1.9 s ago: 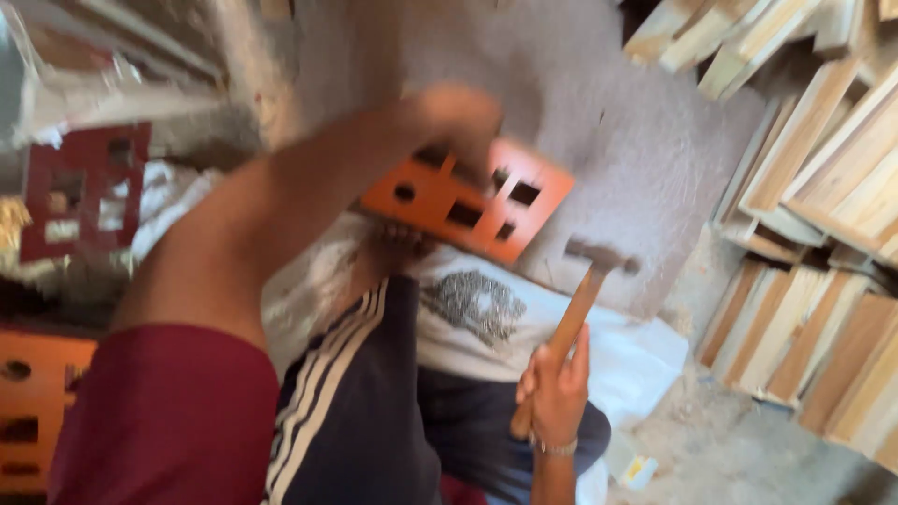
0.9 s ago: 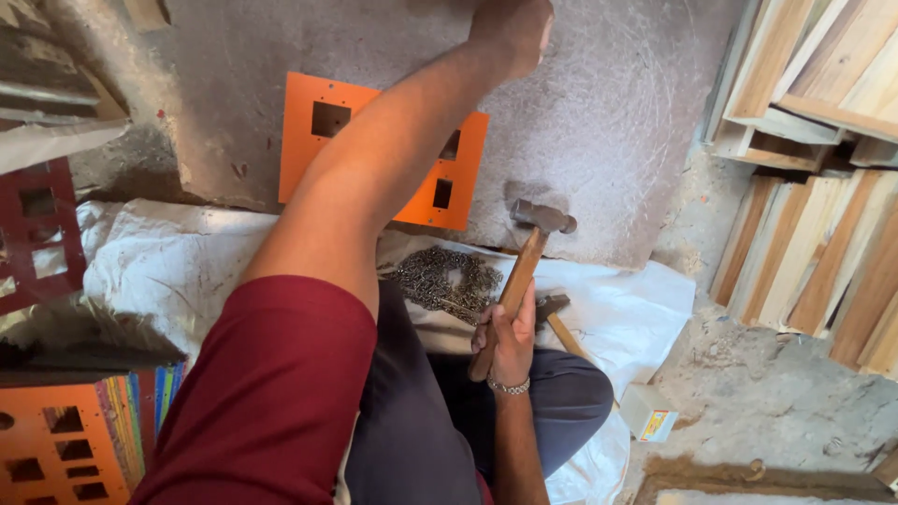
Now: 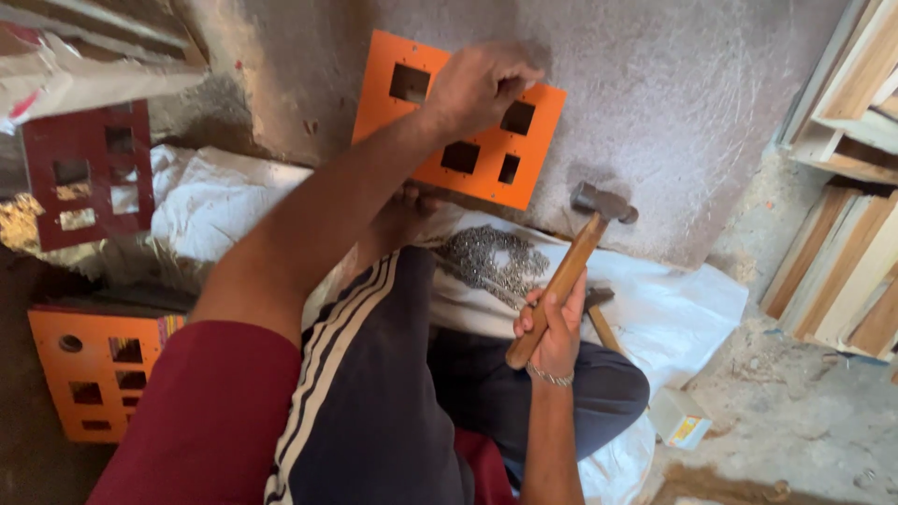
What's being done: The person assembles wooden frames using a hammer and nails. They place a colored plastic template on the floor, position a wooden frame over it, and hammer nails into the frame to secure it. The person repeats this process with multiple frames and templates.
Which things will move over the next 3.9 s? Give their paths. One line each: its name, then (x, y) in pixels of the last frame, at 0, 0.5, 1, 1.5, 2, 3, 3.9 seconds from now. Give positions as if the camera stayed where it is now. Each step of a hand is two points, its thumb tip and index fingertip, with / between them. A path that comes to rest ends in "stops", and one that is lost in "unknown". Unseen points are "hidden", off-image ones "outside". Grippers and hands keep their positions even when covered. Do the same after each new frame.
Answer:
ball-peen hammer with wooden handle: (572, 267) (572, 271) (583, 231) (557, 167) (554, 164) (616, 160) (572, 183)
left hand: (527, 88)/(531, 84) (524, 90)/(531, 91) (526, 95)/(527, 97) (528, 97)/(534, 31) (524, 97)/(531, 28) (516, 93)/(525, 21) (509, 84)/(511, 41)
right hand: (554, 303)/(581, 271) (561, 299)/(569, 272) (543, 282)/(594, 252) (531, 230)/(568, 190) (532, 225)/(569, 184) (573, 238)/(631, 197) (544, 234)/(571, 209)

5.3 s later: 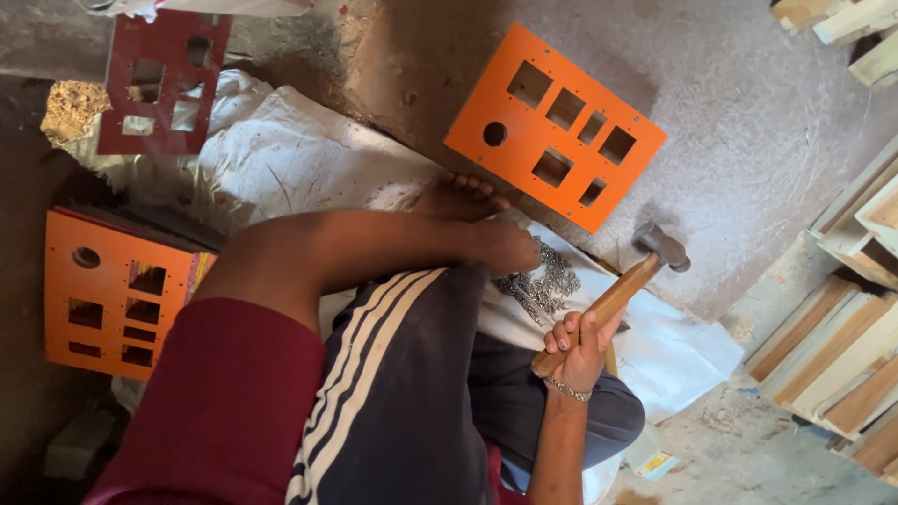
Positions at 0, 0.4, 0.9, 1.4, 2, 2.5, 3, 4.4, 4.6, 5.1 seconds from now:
ball-peen hammer with wooden handle: (623, 290) (620, 293) (619, 289) (630, 280) (598, 175) (588, 118) (579, 116) (591, 116) (591, 111) (579, 131)
left hand: (517, 261)/(514, 260) (545, 265)/(536, 256) (547, 43)/(545, 39) (545, 38)/(548, 27) (545, 50)/(549, 49) (543, 45)/outside (545, 44)/outside (545, 47)/outside (543, 44)/outside (541, 53)/outside
right hand: (593, 314)/(626, 295) (594, 314)/(623, 293) (593, 312)/(622, 290) (576, 313)/(633, 293) (555, 238)/(606, 200) (555, 190)/(603, 142) (551, 195)/(590, 148) (559, 189)/(605, 141) (558, 191)/(599, 142) (552, 201)/(593, 153)

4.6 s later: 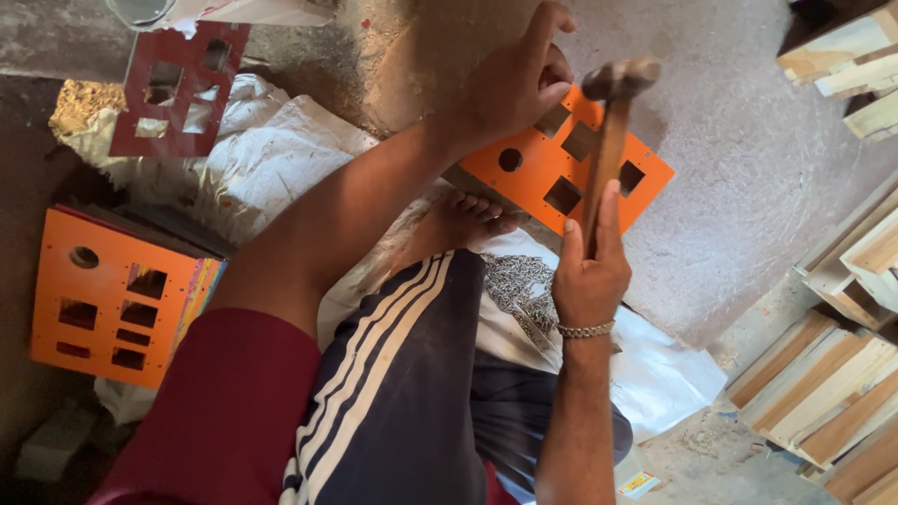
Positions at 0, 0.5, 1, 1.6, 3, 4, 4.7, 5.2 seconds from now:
ball-peen hammer with wooden handle: (608, 151) (595, 169) (601, 170) (608, 258) (593, 317) (596, 303) (600, 297) (631, 304)
wooden frame topped with orange cut-out template: (565, 161) (565, 161) (565, 161) (551, 181) hidden hidden hidden hidden
open wooden box frame: hidden hidden hidden hidden outside outside (579, 159) (652, 149)
left hand: (562, 85)/(565, 26) (560, 92)/(564, 26) (544, 76)/(552, 38) (541, 89)/(558, 81) unknown
right hand: (571, 223)/(614, 181) (566, 232)/(607, 191) (582, 225)/(632, 186) (576, 296)/(637, 268) (571, 335)/(598, 314) (579, 325)/(603, 299) (581, 323)/(605, 299) (600, 330)/(641, 306)

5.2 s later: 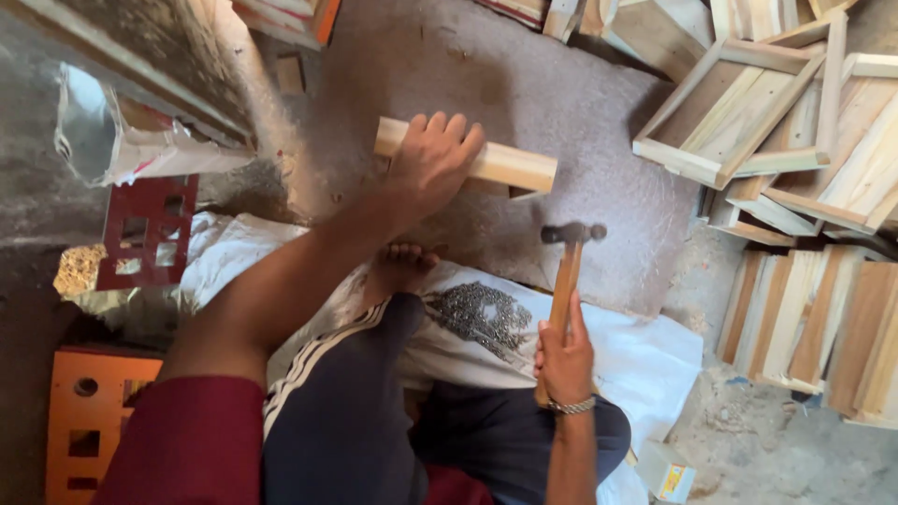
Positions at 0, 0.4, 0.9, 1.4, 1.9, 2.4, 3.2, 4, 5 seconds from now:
ball-peen hammer with wooden handle: (563, 295) (586, 256) (544, 333) (548, 266) (566, 323) (576, 305) (566, 307) (537, 333) (537, 333)
open wooden box frame: (467, 159) (475, 169) (460, 178) (555, 193) (500, 206) (473, 207) stops
orange cut-out template: (101, 424) (101, 424) (101, 424) (101, 424) (101, 424) (101, 424) (274, 301) (476, 175) (477, 184)
left hand: (464, 155)/(472, 138) (468, 160)/(471, 155) (416, 205)/(378, 119) (479, 199)/(478, 175) (457, 205)/(461, 193) (232, 403)/(224, 407) (315, 360)/(299, 347) (417, 152)/(410, 138) (422, 147)/(416, 141)
right hand: (543, 326)/(577, 295) (567, 304)/(604, 277) (515, 375)/(550, 344) (515, 317)/(537, 296) (536, 362)/(575, 333) (555, 338)/(582, 310) (539, 329)/(577, 305) (519, 257)/(538, 216) (512, 257)/(517, 229)

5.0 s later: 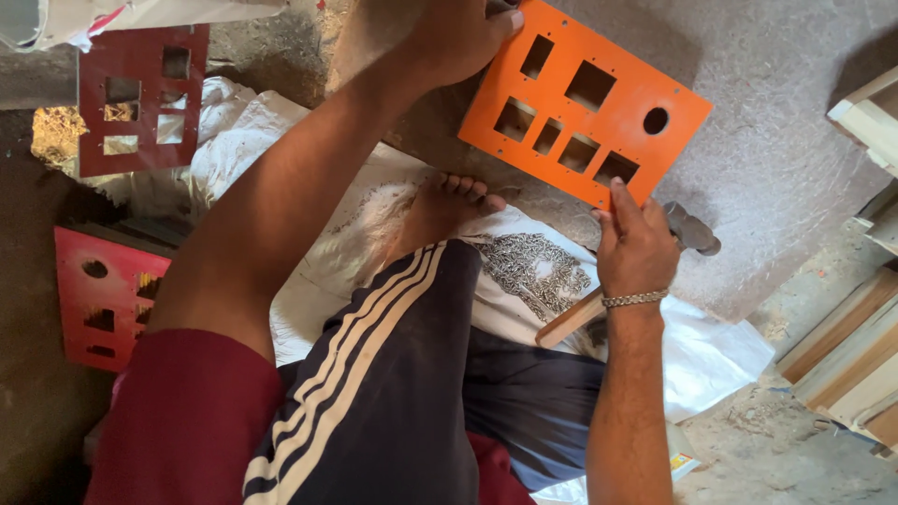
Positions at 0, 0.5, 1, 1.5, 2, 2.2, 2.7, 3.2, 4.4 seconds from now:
ball-peen hammer with wooden handle: (589, 306) (589, 306) (589, 306) (633, 280) (631, 283) (631, 283) (631, 285) (624, 281) (647, 281)
orange cut-out template: (585, 107) (575, 111) (587, 126) (569, 113) stops
left hand: (517, 17)/(508, 4) (486, 72)/(472, 89) (510, 89)/(493, 86) (514, 268)/(513, 262) (507, 272)/(505, 267) (502, 276)/(501, 272) (547, 276)/(543, 279) (595, 225)/(605, 220) (659, 97)/(666, 96)
right hand: (596, 213)/(617, 181) (613, 193)/(636, 172) (628, 216)/(676, 197) (581, 320)/(606, 307) (581, 313)/(580, 297) (580, 313)/(579, 297) (580, 313)/(578, 296) (574, 309)/(575, 292) (605, 303)/(633, 282)

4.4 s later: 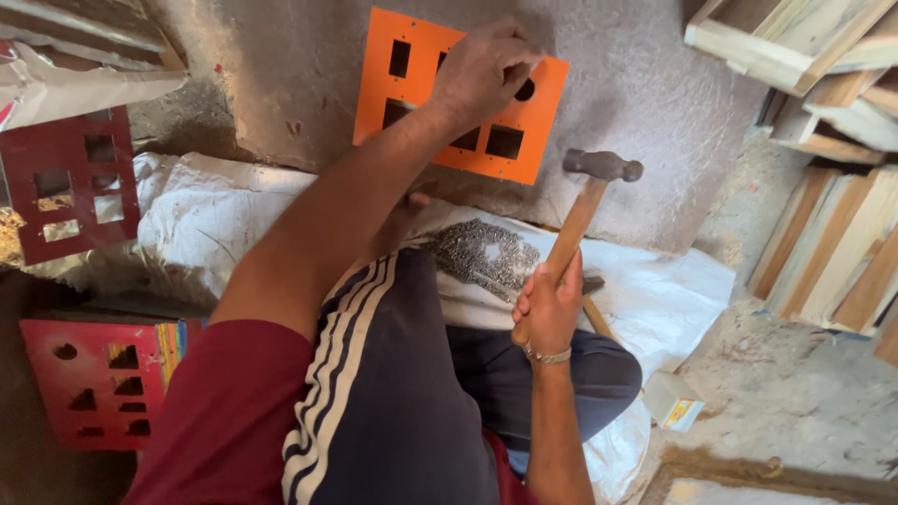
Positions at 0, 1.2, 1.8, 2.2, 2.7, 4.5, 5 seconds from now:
ball-peen hammer with wooden handle: (571, 236) (556, 132) (666, 133) (533, 123) (545, 191) (576, 241) (573, 240)
left hand: (529, 66)/(533, 64) (529, 61)/(518, 3) (519, 55)/(511, 11) (508, 46)/(499, 3) (510, 56)/(506, 11) (463, 123)/(462, 128) unknown
right hand: (544, 268)/(570, 242) (543, 205)/(580, 159) (632, 227)/(717, 213) (535, 201)/(569, 159) (534, 239)/(576, 208) (567, 273)/(588, 247) (560, 274)/(598, 244)

